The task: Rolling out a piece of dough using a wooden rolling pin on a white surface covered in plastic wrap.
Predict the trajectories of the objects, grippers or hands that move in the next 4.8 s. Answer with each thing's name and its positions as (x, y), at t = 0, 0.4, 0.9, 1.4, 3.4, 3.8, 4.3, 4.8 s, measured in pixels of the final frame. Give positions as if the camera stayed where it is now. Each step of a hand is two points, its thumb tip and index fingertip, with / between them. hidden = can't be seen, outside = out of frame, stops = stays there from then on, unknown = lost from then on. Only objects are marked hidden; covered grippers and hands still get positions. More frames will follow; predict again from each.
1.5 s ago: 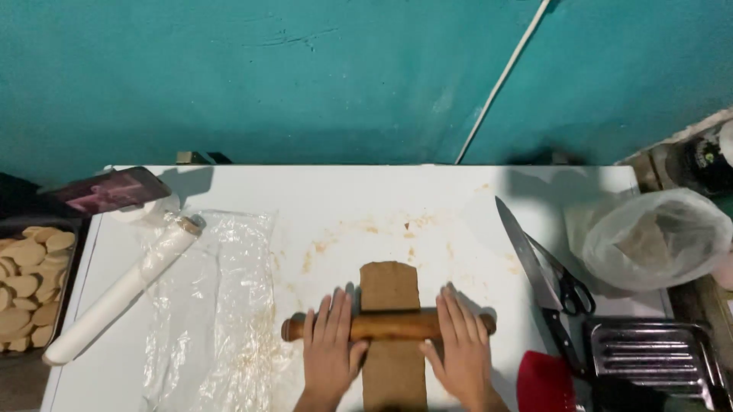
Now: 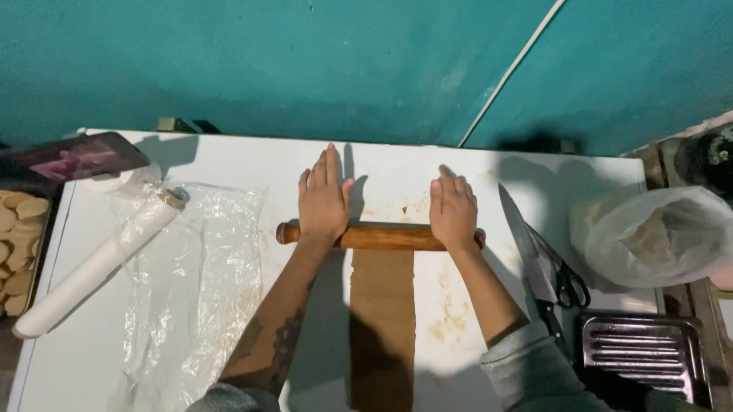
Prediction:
wooden rolling pin: (381, 237) (383, 292) (381, 351) (381, 391) (514, 313) stops
brown dough slab: (381, 323) (381, 323) (381, 323) (381, 323) (381, 323) (393, 342) (395, 325) (393, 333)
left hand: (350, 178)/(328, 148) (353, 303)/(338, 267) (344, 326)/(337, 292) (341, 382)/(333, 355) outside (378, 322)/(387, 289) (413, 260)/(423, 240) (406, 280)/(412, 265)
right hand: (436, 187)/(437, 175) (420, 313)/(446, 277) (418, 333)/(444, 298) (429, 396)/(445, 361) (540, 283)/(537, 276) (417, 384)/(442, 369) (386, 399)/(425, 375) (400, 384)/(418, 381)

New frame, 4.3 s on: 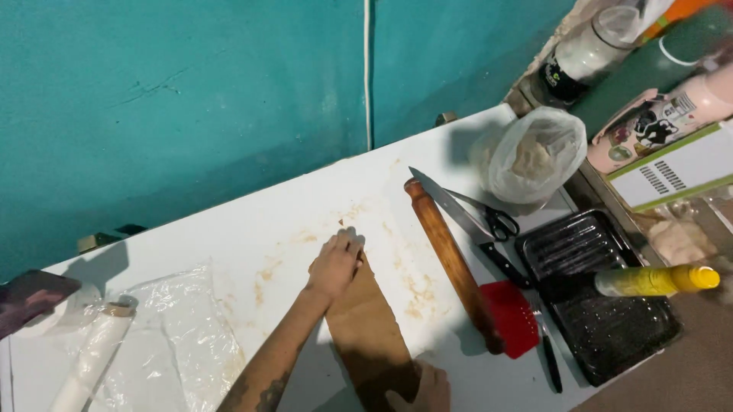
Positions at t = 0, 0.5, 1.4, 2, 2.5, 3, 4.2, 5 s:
brown dough slab: (366, 326) (365, 334) (371, 339) (356, 336) (361, 333) (364, 335) (372, 356) (365, 353)
left hand: (356, 263)/(358, 243) (358, 283)/(359, 268) (364, 283)/(368, 273) (326, 315)/(295, 289) (344, 354)/(323, 321) (349, 349)/(322, 322) (347, 327)/(315, 317) (343, 327)/(338, 314)
right hand: (390, 399)/(417, 361) (391, 376)/(407, 366) (398, 380)/(406, 375) (363, 317)/(379, 291) (366, 307)/(381, 291) (363, 314)/(373, 298) (350, 292)/(346, 288) (345, 279)/(338, 275)

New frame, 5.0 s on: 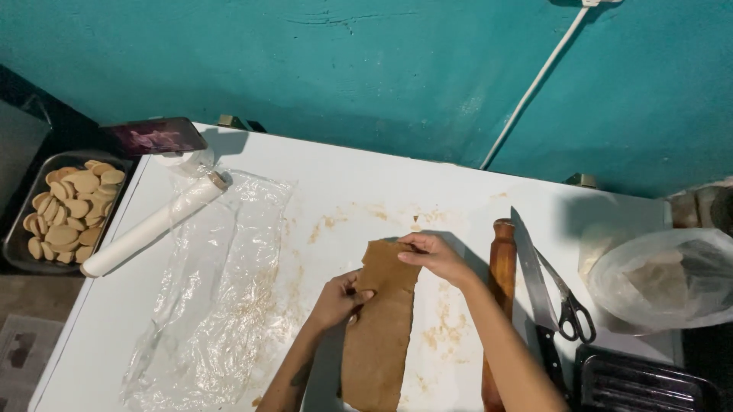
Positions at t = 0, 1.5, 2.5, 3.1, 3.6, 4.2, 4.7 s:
clear plastic wrap sheet: (215, 295) (215, 295) (215, 295) (215, 295) (216, 289) (226, 290) (289, 281)
left hand: (374, 296)/(376, 283) (352, 392)/(348, 379) (352, 387)/(362, 377) (307, 410)/(308, 390) (223, 408)/(216, 389) (245, 383)/(247, 367) (303, 388)/(313, 370)
right hand: (400, 257)/(395, 250) (384, 396)/(392, 385) (394, 376)/(389, 373) (399, 375)/(399, 368) (328, 350)/(339, 339) (253, 246)/(260, 219) (345, 247)/(335, 211)

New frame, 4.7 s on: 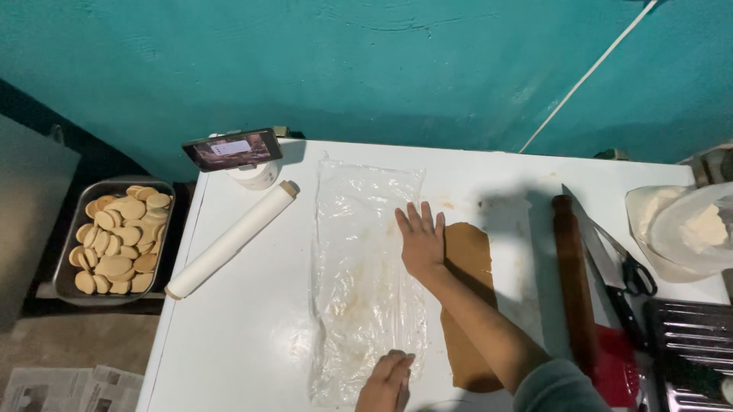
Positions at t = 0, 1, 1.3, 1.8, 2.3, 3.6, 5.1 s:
brown dough slab: (471, 304) (459, 308) (461, 308) (475, 312) (389, 283) (350, 263) (353, 267)
left hand: (403, 378)/(410, 359) (453, 378)/(434, 365) (458, 364)/(440, 362) (468, 359)/(467, 343) (384, 337)/(389, 317) (354, 342)/(346, 307) (316, 335)/(300, 327)
right hand: (412, 242)/(399, 209) (454, 251)/(451, 238) (458, 257)/(448, 246) (478, 257)/(468, 243) (395, 226)/(391, 218) (332, 247)/(341, 206) (342, 328)/(352, 296)

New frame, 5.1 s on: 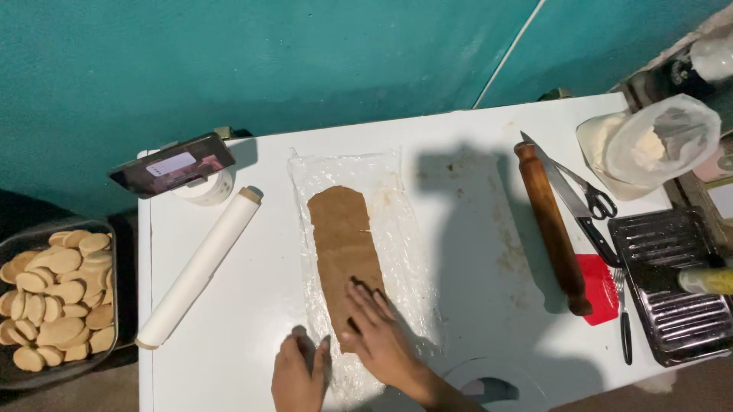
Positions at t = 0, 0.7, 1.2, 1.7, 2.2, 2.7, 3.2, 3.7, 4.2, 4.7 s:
brown dough slab: (347, 265) (354, 262) (396, 299) (448, 300) (440, 301) (437, 288) stops
clear plastic wrap sheet: (378, 263) (381, 264) (396, 271) (433, 267) (433, 267) (418, 263) (417, 261) (414, 262) (436, 249) (436, 249)
left hand: (324, 344)/(304, 339) (329, 349)/(337, 353) (479, 351)/(486, 353) (423, 302)/(416, 284) (370, 315)/(354, 285) (334, 316)/(316, 287) (383, 287)/(387, 272) (391, 278)/(394, 269) (389, 283)/(393, 268) (395, 288)/(399, 266)
right hand: (351, 331)/(353, 296) (443, 302)/(450, 305) (481, 228)/(486, 225) (506, 270)/(503, 248) (514, 288)/(504, 264) (508, 283)/(510, 260) (392, 230)/(397, 215) (383, 222)/(391, 219) (414, 279)/(414, 252) (403, 300)/(409, 265)

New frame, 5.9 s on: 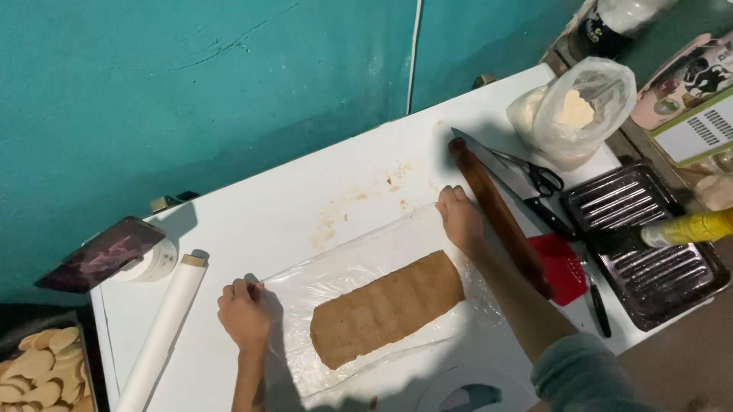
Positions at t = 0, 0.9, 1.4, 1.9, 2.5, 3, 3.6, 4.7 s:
wooden rolling pin: (502, 217) (502, 220) (466, 241) (412, 328) (392, 285) (407, 324) (386, 279) (357, 346)
left hand: (260, 285)/(256, 289) (417, 350)/(399, 312) (404, 342)/(391, 310) (377, 361)/(369, 325) (330, 273)/(316, 250) (384, 350)/(368, 322) (334, 253)/(315, 231) (323, 387)/(291, 353)
right hand: (436, 206)/(443, 203) (496, 266)/(526, 241) (509, 292)/(522, 259) (457, 325)/(450, 284) (436, 229)/(426, 210) (465, 317)/(460, 285) (427, 223)/(419, 204) (409, 338)/(403, 309)

